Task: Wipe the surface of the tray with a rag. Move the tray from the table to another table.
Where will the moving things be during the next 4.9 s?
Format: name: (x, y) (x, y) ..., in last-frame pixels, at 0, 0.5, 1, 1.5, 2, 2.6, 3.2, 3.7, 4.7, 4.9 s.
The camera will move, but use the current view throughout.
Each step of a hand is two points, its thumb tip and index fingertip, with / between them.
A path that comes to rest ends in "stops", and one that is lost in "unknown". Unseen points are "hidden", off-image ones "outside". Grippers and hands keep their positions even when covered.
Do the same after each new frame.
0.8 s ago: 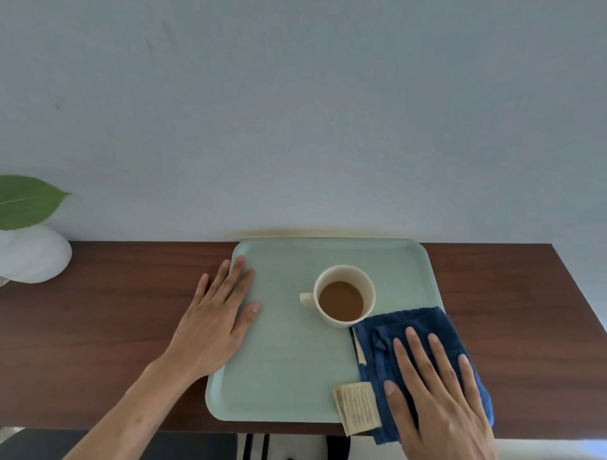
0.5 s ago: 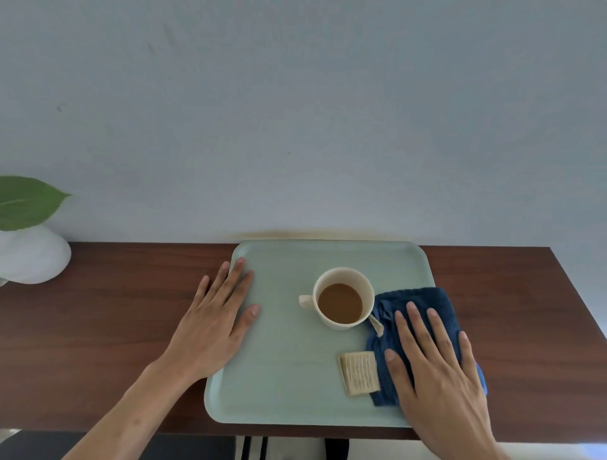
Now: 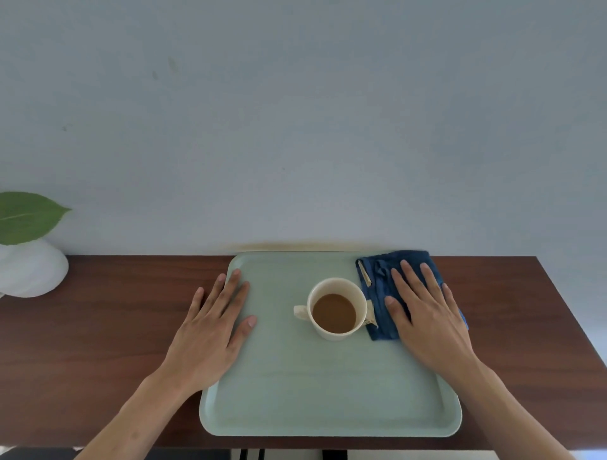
blue rag with a tag: (406, 294) (471, 305) (508, 307) (508, 307) (508, 307) (508, 307) (508, 307) hidden hidden hidden
pale green tray: (330, 345) (330, 345) (330, 345) (329, 350) (344, 375) outside hidden hidden outside outside
white mug of coffee: (336, 308) (336, 308) (336, 308) (336, 312) (356, 332) outside hidden hidden outside outside
left hand: (250, 317)/(244, 279) (250, 317)/(243, 278) (238, 340)/(220, 305) (241, 370)/(217, 328) (248, 377)/(227, 321) outside/(431, 358) outside unknown
right hand: (392, 297)/(399, 267) (481, 313)/(483, 283) (469, 327)/(470, 311) (407, 361)/(433, 319) (431, 412)/(471, 360) outside unknown

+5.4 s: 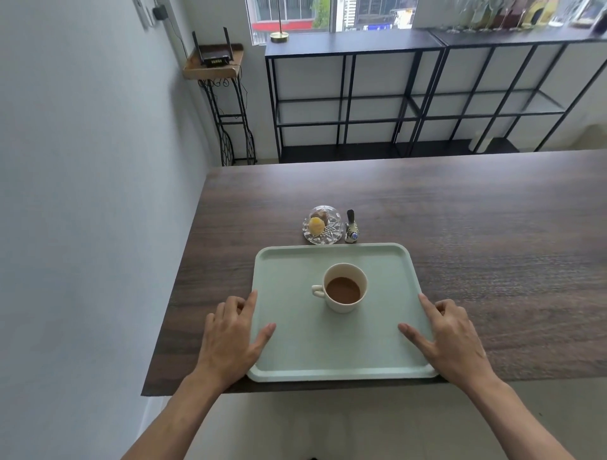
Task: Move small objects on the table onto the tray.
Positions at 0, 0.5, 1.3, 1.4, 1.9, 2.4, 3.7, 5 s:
glass dish with a yellow item: (323, 226) (323, 226) (323, 226) (323, 226) (323, 226) (323, 226) (322, 219) (219, 200)
small ornament with a black handle: (352, 228) (352, 228) (352, 228) (352, 228) (352, 228) (352, 228) (353, 224) (245, 196)
left hand: (272, 323)/(253, 293) (321, 292)/(320, 277) (288, 293)/(284, 267) (266, 300)/(257, 273) (258, 316)/(255, 297) (256, 313)/(247, 292) (338, 227)/(305, 217) (232, 209)/(207, 196)
right hand: (404, 327)/(424, 297) (360, 304)/(370, 270) (384, 296)/(392, 269) (409, 301)/(417, 276) (420, 309)/(420, 292) (420, 308)/(422, 294) (348, 232)/(360, 241) (238, 199)/(253, 209)

